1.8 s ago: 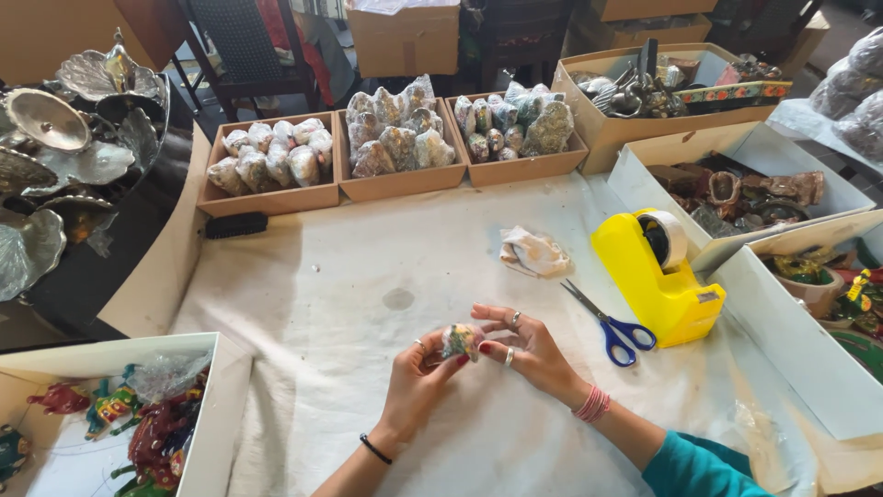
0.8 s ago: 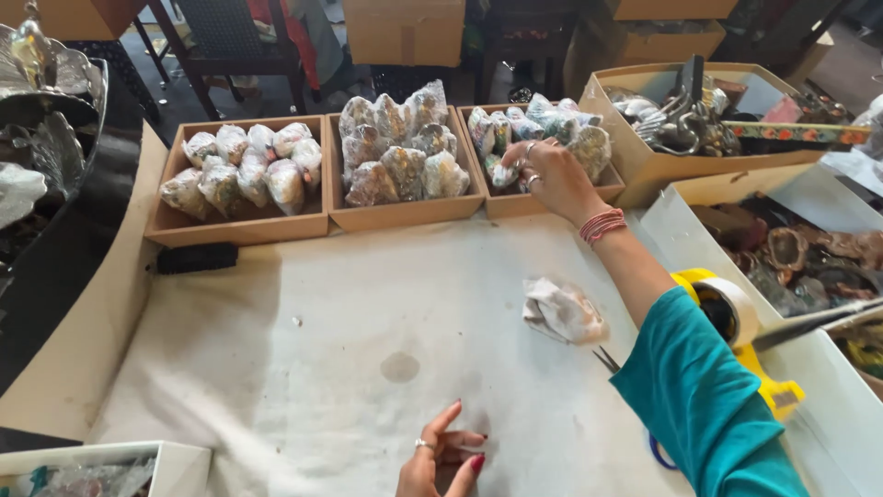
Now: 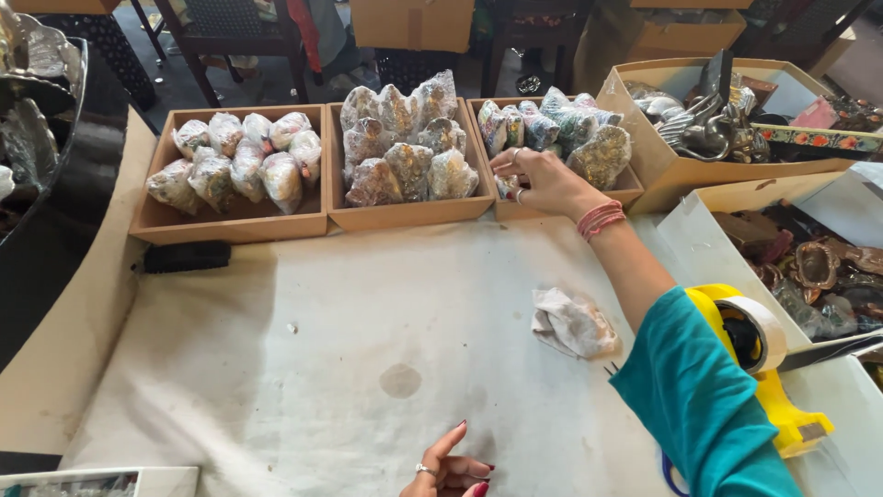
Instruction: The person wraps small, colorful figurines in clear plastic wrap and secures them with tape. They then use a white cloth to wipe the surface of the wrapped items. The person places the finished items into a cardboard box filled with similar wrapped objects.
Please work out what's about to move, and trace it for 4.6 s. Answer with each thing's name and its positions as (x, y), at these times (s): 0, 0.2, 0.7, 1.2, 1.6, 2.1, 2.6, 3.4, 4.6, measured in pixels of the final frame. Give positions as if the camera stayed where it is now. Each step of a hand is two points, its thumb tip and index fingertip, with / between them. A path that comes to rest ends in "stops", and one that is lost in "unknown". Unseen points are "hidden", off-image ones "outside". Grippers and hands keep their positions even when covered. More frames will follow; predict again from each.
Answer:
plastic-wrapped green figurine: (506, 185) (506, 190) (506, 182) (536, 253) stops
small red painted figurine: outside outside outside outside outside outside (232, 314) (456, 479) (475, 420)
stained white wiping cloth: (573, 323) (573, 323) (573, 323) (573, 323) (573, 323) (573, 323) (573, 323) (573, 323) (534, 333)
left hand: (481, 483)/(460, 424) (477, 484)/(456, 427) (478, 482)/(457, 428) (477, 469)/(462, 411) (513, 485)/(498, 424) outside/(549, 470) (233, 311)/(222, 290) (417, 412)/(453, 386) (470, 406)/(449, 366)
right hand: (516, 187)/(493, 165) (518, 190)/(499, 168) (514, 181)/(504, 174) (562, 167)/(548, 151) (622, 258)/(602, 249) outside/(703, 478) outside/(700, 496) outside/(581, 483) (538, 391)/(546, 356)

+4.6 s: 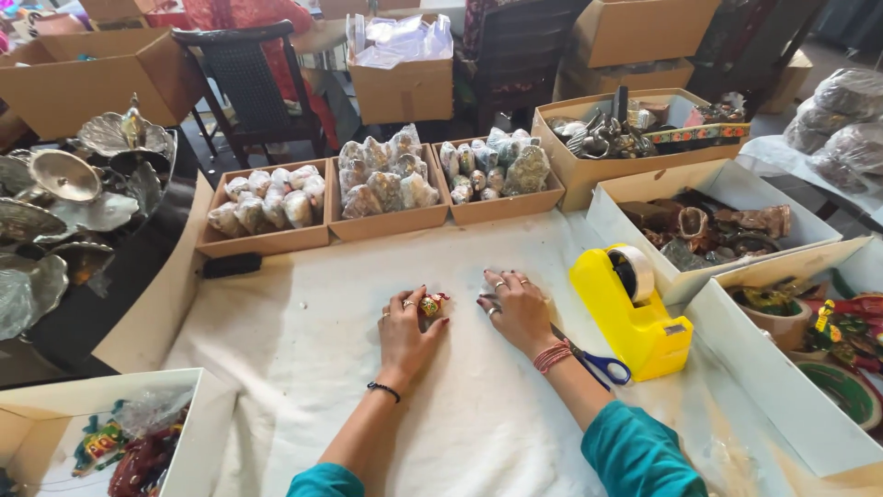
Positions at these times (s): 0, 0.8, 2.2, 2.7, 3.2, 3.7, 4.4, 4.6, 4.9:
stained white wiping cloth: (497, 284) (451, 294) (466, 305) (468, 308) (460, 303) (463, 303) (465, 302) (469, 302) (476, 292)
left hand: (437, 316)/(420, 289) (441, 316)/(442, 294) (448, 319)/(444, 305) stops
right hand: (484, 300)/(488, 275) (463, 314)/(449, 293) (470, 302)/(466, 298) (473, 307)/(467, 297) (473, 295)/(460, 296) (468, 308)/(464, 298) (467, 298)/(467, 301) (471, 296)/(467, 301) (487, 299)/(479, 287)

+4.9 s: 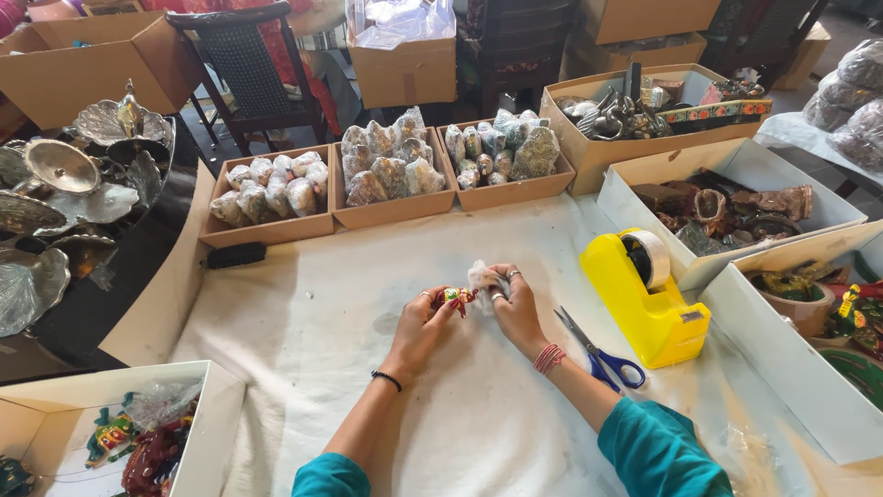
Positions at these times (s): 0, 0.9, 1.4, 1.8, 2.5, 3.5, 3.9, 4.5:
stained white wiping cloth: (483, 279) (474, 294) stops
right hand: (495, 286)/(487, 274) (476, 294)/(471, 281) (474, 294)/(470, 287) (482, 294)/(482, 276) (483, 305)/(468, 290) (475, 293)/(471, 288) stops

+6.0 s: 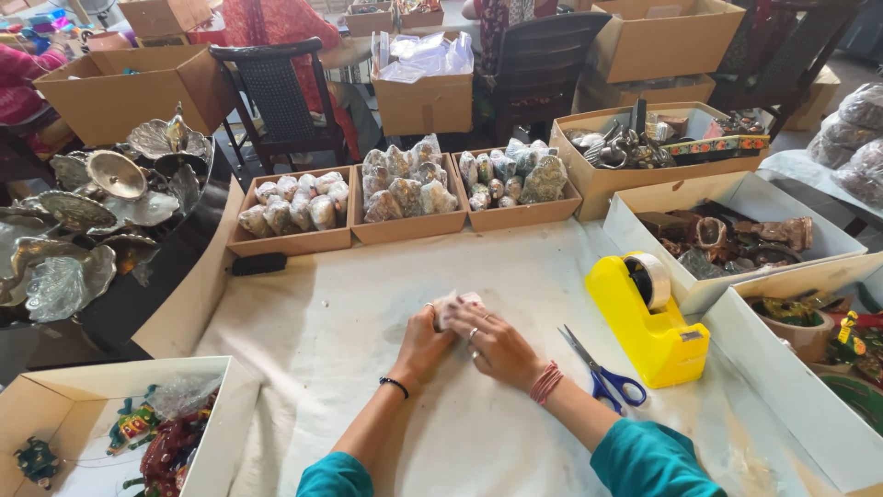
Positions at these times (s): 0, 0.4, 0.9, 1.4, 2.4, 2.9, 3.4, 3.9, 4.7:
small red painted figurine: (440, 319) (439, 318) (443, 318) (446, 319) (458, 318) (464, 317) (458, 324) (465, 320) (458, 323)
stained white wiping cloth: (457, 306) (454, 305) (454, 307) (460, 301) (456, 309) (474, 298) (472, 305) (476, 298) (471, 303)
right hand: (478, 344)/(449, 319) (478, 331)/(450, 316) (474, 342)/(446, 324) (480, 321)/(461, 302) (479, 330)/(458, 313) (497, 327)/(474, 299) (492, 331)/(472, 310) (495, 327)/(473, 306) (493, 329)/(467, 314)

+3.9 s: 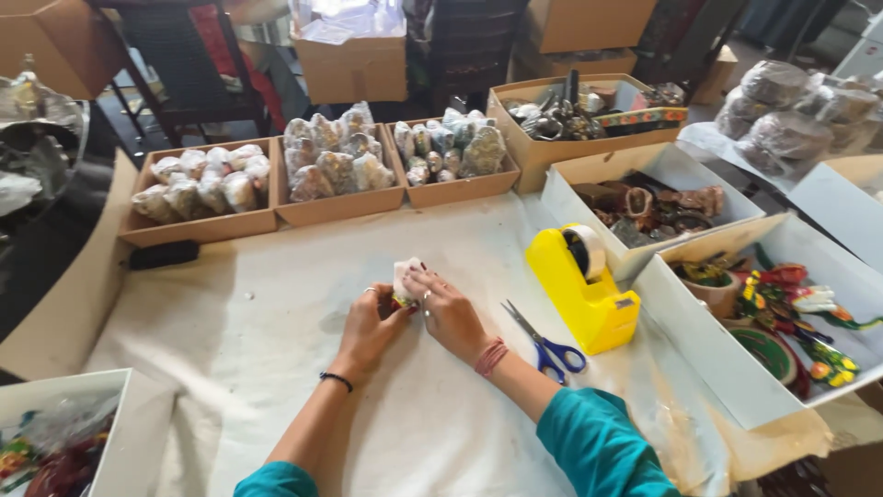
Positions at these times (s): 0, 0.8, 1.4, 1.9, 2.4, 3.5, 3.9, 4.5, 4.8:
small red painted figurine: (397, 300) (390, 304) (397, 297) (386, 305) (387, 307) (386, 293) (377, 300) (380, 300) (386, 303)
stained white wiping cloth: (407, 276) (402, 282) (403, 273) (391, 288) (392, 291) (397, 271) (391, 289) (394, 286) (401, 283)
left hand: (411, 308)/(397, 298) (407, 310)/(393, 293) (407, 309)/(392, 297) (408, 308)/(391, 296) (407, 309)/(392, 295) (402, 298)/(395, 273) (404, 300)/(394, 270) (404, 306)/(398, 277) (409, 313)/(403, 286)

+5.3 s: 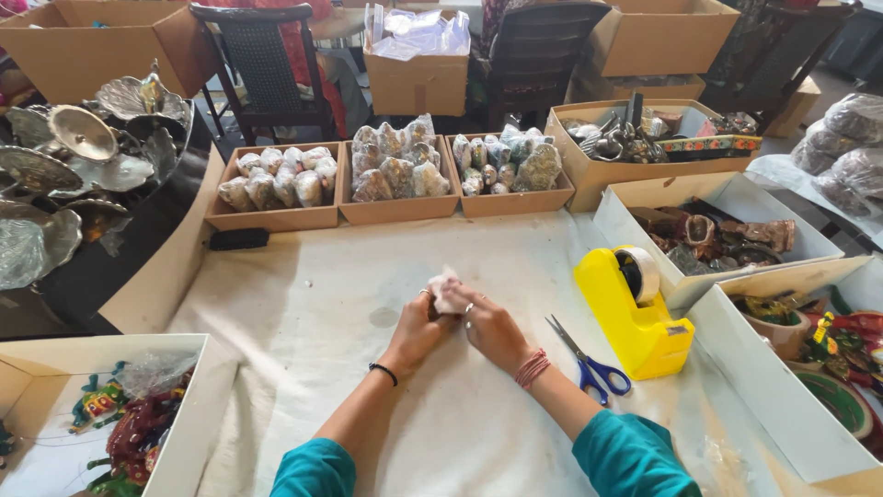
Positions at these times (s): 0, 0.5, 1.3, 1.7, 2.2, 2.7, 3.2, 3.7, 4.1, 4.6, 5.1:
small red painted figurine: (435, 309) (436, 299) (436, 303) (435, 308) (447, 297) stops
stained white wiping cloth: (446, 290) (452, 290) (449, 292) (449, 295) (469, 291) (478, 300) (475, 298) (488, 287) (466, 296) stops
left hand: (457, 317)/(453, 288) (455, 311)/(452, 286) (455, 309)/(449, 281) (452, 314)/(453, 283) (458, 310)/(450, 279) (457, 307)/(453, 280) (462, 312)/(456, 283) (455, 304)/(454, 286) (452, 298)/(439, 277) (454, 302)/(446, 279) (453, 301)/(451, 282)
right hand: (474, 318)/(445, 293) (475, 313)/(453, 286) (473, 317)/(449, 291) (473, 316)/(445, 292) (481, 289)/(481, 280) (471, 300)/(471, 288) (473, 296)/(473, 289) (500, 276)/(489, 283) (470, 296)/(468, 294) (466, 298)/(468, 295) (485, 300)/(467, 285)

